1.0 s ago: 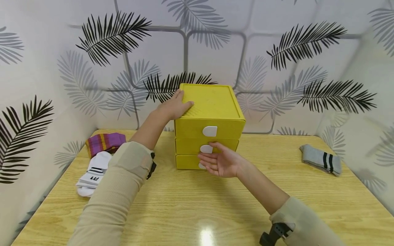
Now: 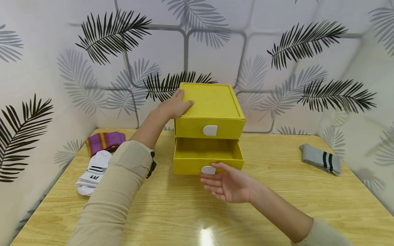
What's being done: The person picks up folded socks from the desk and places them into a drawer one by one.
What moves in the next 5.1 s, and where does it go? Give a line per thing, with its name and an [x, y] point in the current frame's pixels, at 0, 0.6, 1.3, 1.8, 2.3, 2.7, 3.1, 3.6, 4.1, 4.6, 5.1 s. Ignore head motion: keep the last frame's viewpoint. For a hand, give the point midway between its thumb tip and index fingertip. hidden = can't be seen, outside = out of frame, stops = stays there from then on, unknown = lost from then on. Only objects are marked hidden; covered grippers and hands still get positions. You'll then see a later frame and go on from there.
yellow drawer with white handle: [208, 167] [210, 181] [209, 195] stops
gray socks with black stripes: [321, 159] [321, 159] [321, 159] [321, 159] [321, 159] [321, 159] [323, 156] [312, 160] [307, 165] [302, 169] [299, 172]
right hand: [207, 165] [209, 180] [207, 193] [213, 191] [265, 142] unknown

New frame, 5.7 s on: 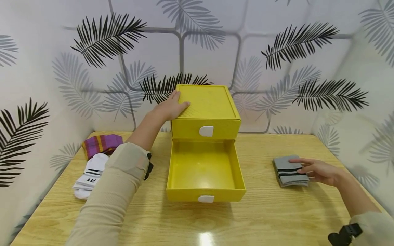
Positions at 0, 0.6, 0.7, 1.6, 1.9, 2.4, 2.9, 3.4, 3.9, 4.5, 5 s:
gray socks with black stripes: [291, 171] [285, 165] [282, 163] [260, 158] [247, 160] [223, 164] [215, 170] stops
right hand: [286, 162] [281, 156] [279, 154] [259, 147] [248, 149] [225, 155] [217, 166] [220, 163] [224, 99] stops

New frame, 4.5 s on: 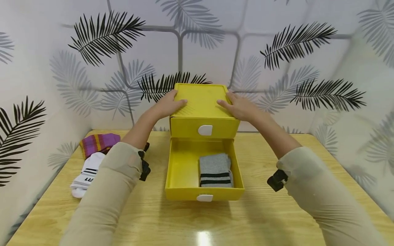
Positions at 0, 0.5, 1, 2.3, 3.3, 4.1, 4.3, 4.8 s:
black argyle socks: hidden [133, 153] [135, 152] [138, 155] [146, 152] [153, 151] [161, 155] [187, 161]
left hand: [183, 97] [148, 117] [142, 148] [144, 147] [149, 144] [155, 142] [161, 145] [184, 153]

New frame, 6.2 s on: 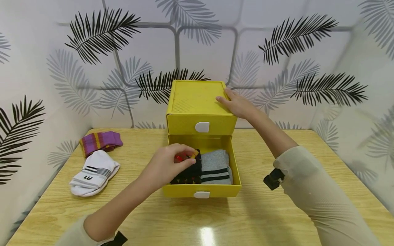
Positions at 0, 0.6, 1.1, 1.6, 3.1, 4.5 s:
yellow drawer with white handle: [202, 190] [202, 190] [202, 190] [201, 181] [201, 152] [200, 144]
left hand: [198, 156] [217, 199] [209, 188] [207, 179] [207, 152] [204, 158]

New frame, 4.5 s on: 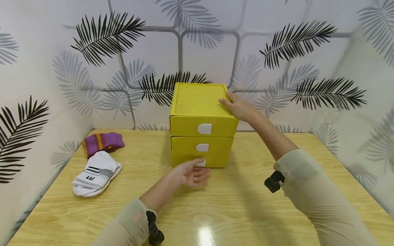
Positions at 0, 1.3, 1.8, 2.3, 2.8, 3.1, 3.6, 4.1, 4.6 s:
yellow drawer with white handle: [200, 160] [201, 172] [201, 179] [200, 183] [203, 192] [203, 197] [203, 204] [203, 208] [203, 208]
left hand: [206, 160] [204, 169] [205, 176] [204, 180] [207, 189] [207, 193] [207, 200] [209, 209] [184, 175]

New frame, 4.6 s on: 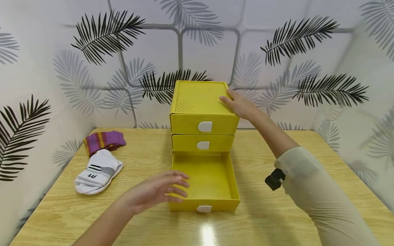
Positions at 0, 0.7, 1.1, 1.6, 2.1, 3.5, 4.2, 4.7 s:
white socks with black logo: [98, 172] [98, 172] [101, 173] [105, 177] [106, 178] [145, 168] [173, 173] [194, 176]
left hand: [185, 173] [106, 151] [110, 162] [115, 166] [117, 166] [145, 156] [169, 159] [189, 164]

